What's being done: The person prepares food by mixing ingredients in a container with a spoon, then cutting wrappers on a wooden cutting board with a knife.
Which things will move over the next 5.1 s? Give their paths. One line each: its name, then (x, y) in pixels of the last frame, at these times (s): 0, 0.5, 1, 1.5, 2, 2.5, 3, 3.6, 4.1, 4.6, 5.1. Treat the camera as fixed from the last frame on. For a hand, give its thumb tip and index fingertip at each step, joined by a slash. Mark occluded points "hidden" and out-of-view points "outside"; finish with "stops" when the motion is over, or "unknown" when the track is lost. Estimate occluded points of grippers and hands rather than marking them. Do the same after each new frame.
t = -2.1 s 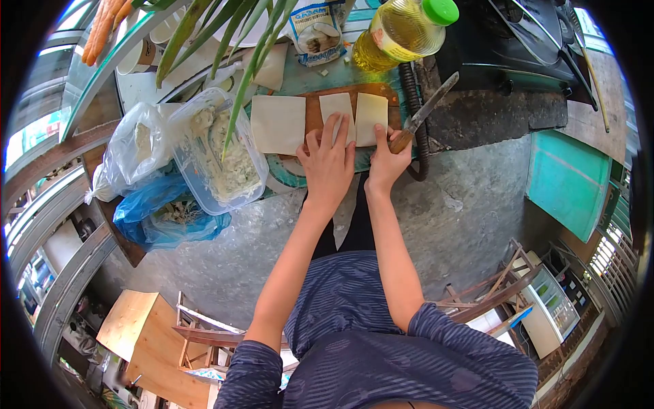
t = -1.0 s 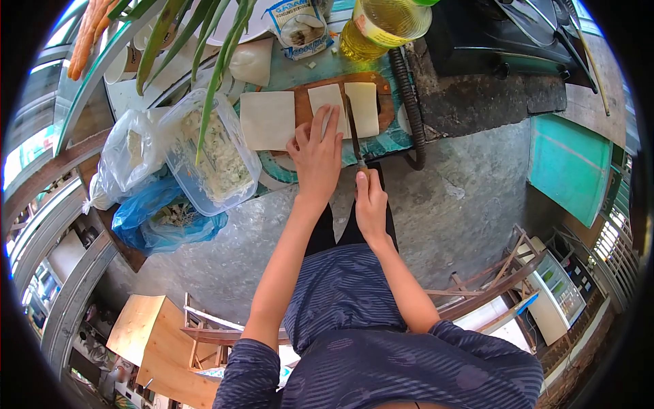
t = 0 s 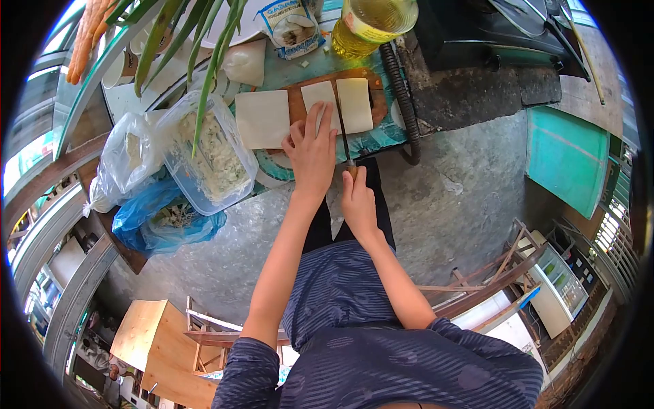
knife with wooden handle: (345, 146) (389, 138) (389, 91) (379, 89) (379, 84) (411, 99) (379, 98) (374, 93) (374, 94) (397, 121) (376, 108)
small stack of cut wrappers: (355, 105) (355, 105) (355, 105) (350, 102) (348, 103) (359, 119) (321, 120) (318, 107) stops
left hand: (334, 133)/(330, 107) (332, 134)/(328, 106) (333, 133)/(329, 106) (333, 133)/(328, 106) (333, 133)/(328, 106) (326, 128)/(317, 107) (314, 119)/(318, 119) (311, 108)/(303, 103) (308, 106)/(303, 105) (336, 120)/(297, 104) (344, 116)/(299, 102)
right hand: (346, 173)/(352, 176) (376, 158)/(377, 166) (376, 107)/(378, 105) (356, 106)/(373, 105) (356, 107)/(377, 102) (368, 124)/(387, 125) (336, 132)/(358, 130) (336, 121)/(354, 120) (338, 122)/(357, 121) (388, 142)/(392, 147) (396, 124)/(400, 121)

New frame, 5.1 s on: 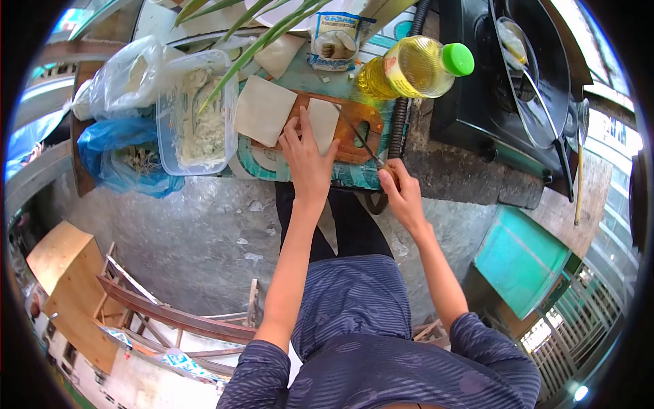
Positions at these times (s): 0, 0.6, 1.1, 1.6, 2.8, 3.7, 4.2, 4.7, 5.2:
knife with wooden handle: (369, 149) (349, 133) (351, 133) (353, 135) (359, 138) (358, 138) (359, 139) (361, 141) (363, 143)
small stack of cut wrappers: (321, 117) (321, 117) (321, 117) (321, 117) (321, 117) (312, 142) stops
left hand: (337, 143)/(305, 111) (331, 144)/(300, 129) (329, 144)/(300, 130) (330, 143)/(301, 129) (332, 144)/(301, 130) (329, 141)/(311, 131) stops
right hand: (380, 172)/(384, 171) (366, 144)/(378, 140) (369, 144)/(380, 138) (367, 147)/(381, 141) (370, 152)/(386, 143) (369, 152)/(386, 144) (371, 155)/(387, 145) (376, 159)/(391, 149) (378, 160)/(394, 151)

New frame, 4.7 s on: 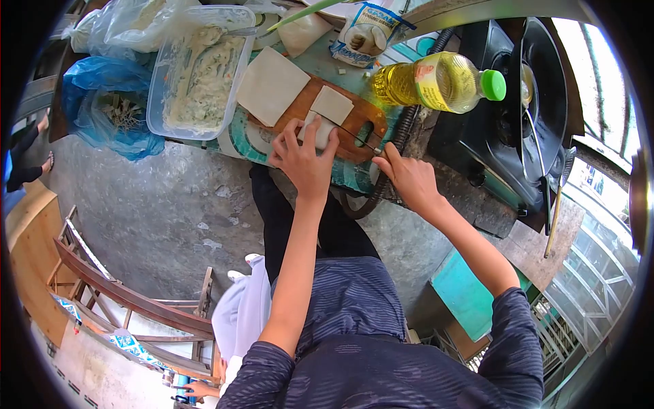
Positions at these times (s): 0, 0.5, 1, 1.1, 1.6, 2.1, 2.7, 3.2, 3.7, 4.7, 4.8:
knife with wooden handle: (362, 141) (363, 143) (361, 143) (364, 144) (393, 138) (377, 115) stops
small stack of cut wrappers: (332, 104) (332, 104) (332, 104) (332, 104) (332, 104) (332, 104) (333, 101) (338, 107) (349, 127) (350, 121) (346, 120)
small stack of cut wrappers: (319, 131) (319, 130) (317, 129) (318, 128) (317, 129) (318, 128) (315, 136) (314, 132) (324, 107) (318, 106) (318, 106)
left hand: (332, 132)/(317, 120) (332, 133)/(318, 119) (330, 132)/(316, 119) (332, 132)/(315, 118) (333, 134)/(304, 117) (332, 135)/(311, 114) (317, 140)/(313, 124) (314, 135)/(311, 124) (319, 106)/(325, 83) (309, 129)/(307, 98) (307, 133)/(305, 104)
right hand: (376, 162)/(391, 155) (378, 163)/(393, 157) (375, 162)/(390, 157) (380, 162)/(391, 160) (406, 157)/(407, 152) (388, 146)/(399, 128) (331, 115)/(349, 93) (335, 112)/(344, 103) (346, 127)/(354, 116) (353, 122)/(361, 121) (353, 124)/(360, 122)

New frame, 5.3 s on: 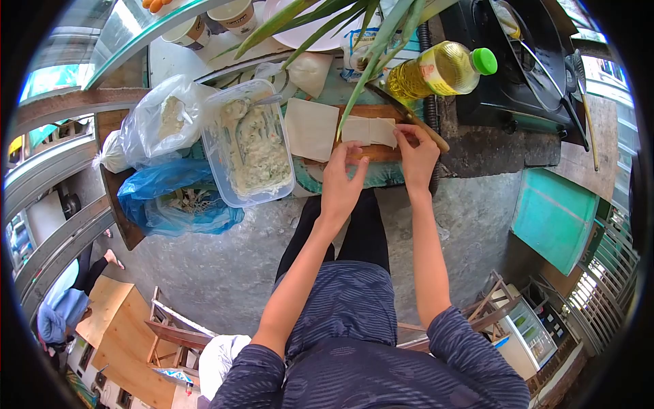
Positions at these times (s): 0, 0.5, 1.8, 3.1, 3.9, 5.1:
single small square wrapper: (384, 132) (389, 130) (391, 138) (419, 148) (405, 144) (366, 183)
left hand: (364, 159)/(358, 144) (372, 150)/(370, 142) (387, 136)/(378, 144) (405, 146)/(398, 146) (404, 143)/(398, 139) (366, 188)/(358, 185)
right hand: (397, 133)/(399, 128) (402, 130)/(401, 126) (403, 136)/(402, 126) (416, 152)/(410, 136) (509, 150)/(510, 147) (509, 133)/(512, 129)

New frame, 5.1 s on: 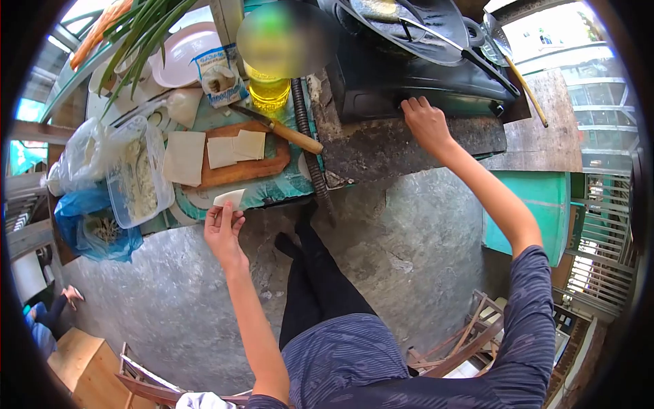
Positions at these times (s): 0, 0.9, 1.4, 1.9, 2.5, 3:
single small square wrapper: (229, 198) (230, 212) (223, 217) (218, 229) stops
left hand: (226, 203)/(223, 202) (227, 216)/(225, 215) (221, 220)/(218, 218) (215, 232)/(213, 232) stops
right hand: (409, 116)/(409, 110) (406, 116)/(411, 109) (407, 111)/(414, 106) (406, 112)/(415, 108) (410, 108)/(424, 109) (411, 114)/(408, 110)

